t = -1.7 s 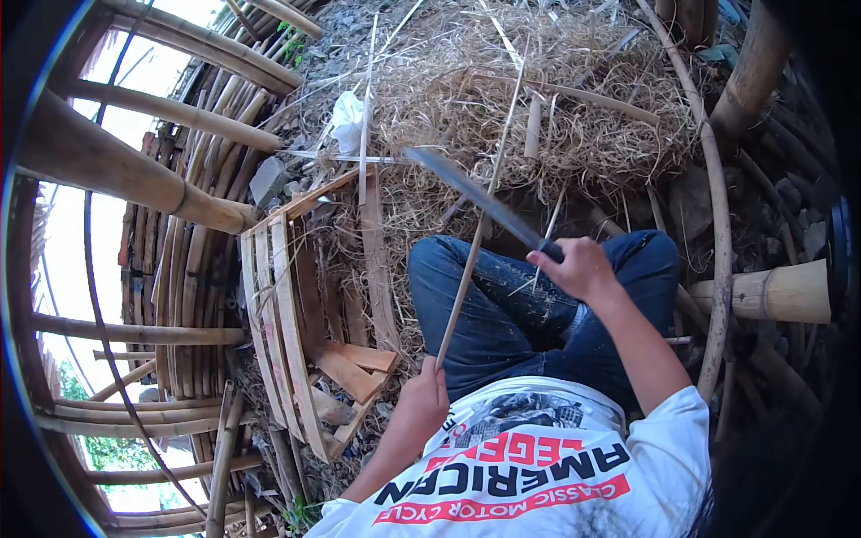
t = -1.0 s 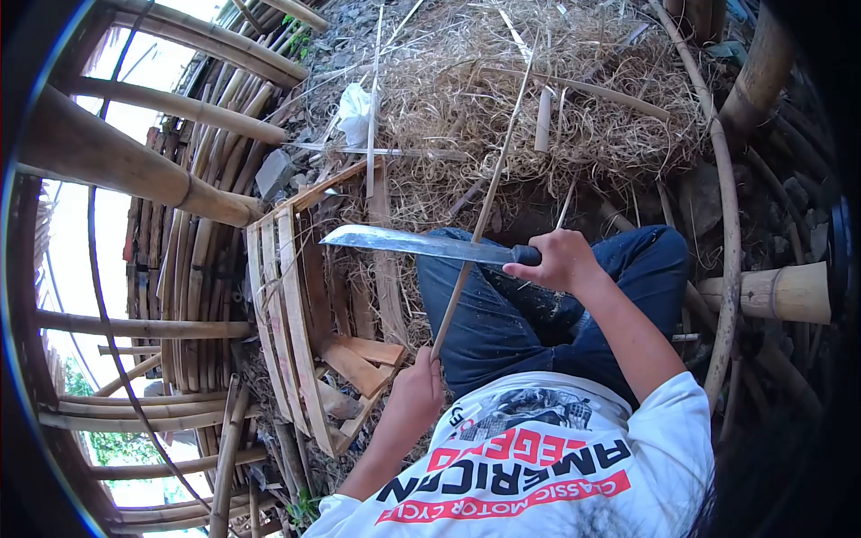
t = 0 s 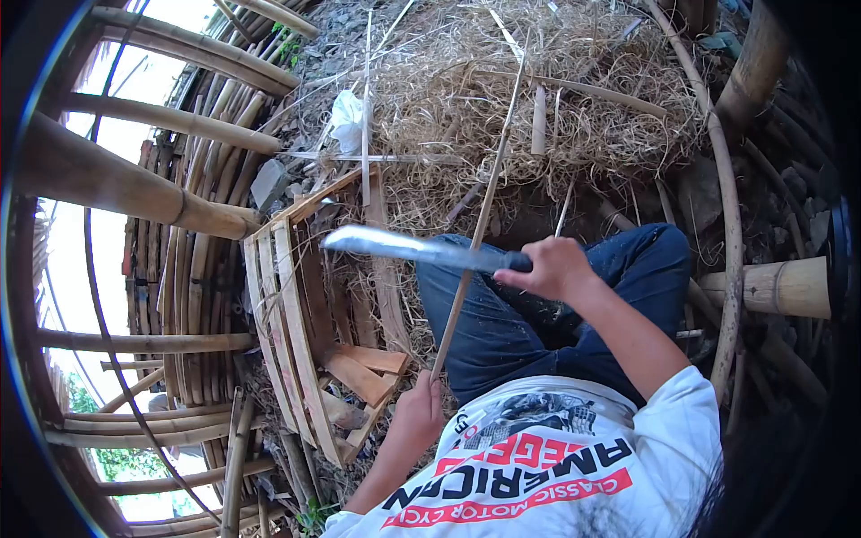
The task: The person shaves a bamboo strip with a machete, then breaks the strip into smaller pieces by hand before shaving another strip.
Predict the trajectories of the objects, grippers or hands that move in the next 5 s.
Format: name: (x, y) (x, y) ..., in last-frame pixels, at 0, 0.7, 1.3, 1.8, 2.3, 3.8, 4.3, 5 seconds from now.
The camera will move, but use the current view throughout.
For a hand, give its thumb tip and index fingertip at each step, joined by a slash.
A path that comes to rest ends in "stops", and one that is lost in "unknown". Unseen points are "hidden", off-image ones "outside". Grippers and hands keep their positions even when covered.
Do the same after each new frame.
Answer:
machete with dark handle: (433, 252) (431, 253) (481, 176) (505, 153) (455, 237) (443, 290) (524, 187) (452, 253)
left hand: (437, 379)/(432, 382) (440, 380)/(437, 384) (441, 380)/(438, 386) (434, 389)/(432, 393) (431, 389)/(429, 396) (443, 390)/(444, 402) (443, 400)/(442, 412) (446, 385)/(448, 399)
right hand: (498, 275)/(535, 267) (496, 284)/(532, 271) (511, 224)/(548, 227) (540, 197)/(574, 196) (516, 266)/(546, 241) (531, 320)/(540, 305) (581, 243)/(591, 237) (536, 284)/(545, 272)

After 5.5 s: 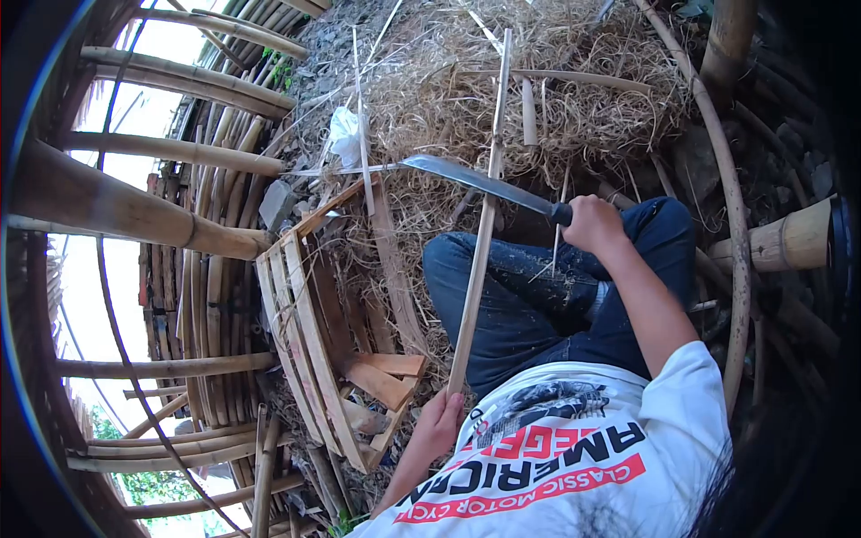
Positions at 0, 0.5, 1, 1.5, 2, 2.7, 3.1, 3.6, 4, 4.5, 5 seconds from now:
machete with dark handle: (491, 186) (454, 268) (450, 297) (500, 212) (446, 316) (500, 233) (454, 290) (462, 273) (456, 295) (503, 208) (467, 282)
long thin bamboo strip: (487, 218) (484, 206) (493, 187) (477, 217) (455, 237) (481, 209) (495, 189) (500, 195) (495, 203) (488, 232) (498, 222)
left hand: (458, 391)/(463, 404) (445, 368)/(458, 384) (486, 364)/(491, 379) (488, 385)/(469, 378) (462, 388)/(455, 387) (486, 378)/(472, 380) (513, 364)/(483, 351) (529, 361)/(500, 357) (511, 359)/(496, 358) (496, 383)/(486, 379) (502, 381)/(490, 379)
right hand: (564, 223)/(575, 212) (511, 321)/(531, 312) (519, 334)/(546, 321) (544, 253)/(572, 253) (503, 339)/(533, 324) (532, 293)/(551, 298) (540, 330)/(543, 293) (545, 310)/(554, 300) (542, 321)/(554, 310) (579, 254)/(589, 252) (558, 295)/(569, 285)

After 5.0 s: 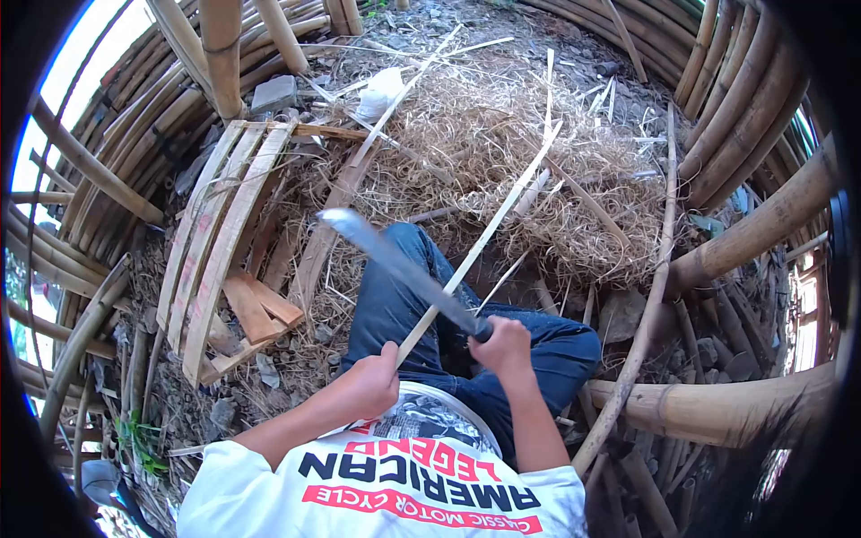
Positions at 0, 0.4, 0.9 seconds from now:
machete with dark handle: (409, 273) (510, 236) (493, 231)
long thin bamboo strip: (480, 245) (486, 258) (506, 251)
left hand: (398, 369)/(388, 361) (406, 387)/(393, 379) (442, 390)/(428, 375)
right hand: (474, 330)/(486, 329) (522, 307)/(527, 311) (520, 305)/(526, 305)

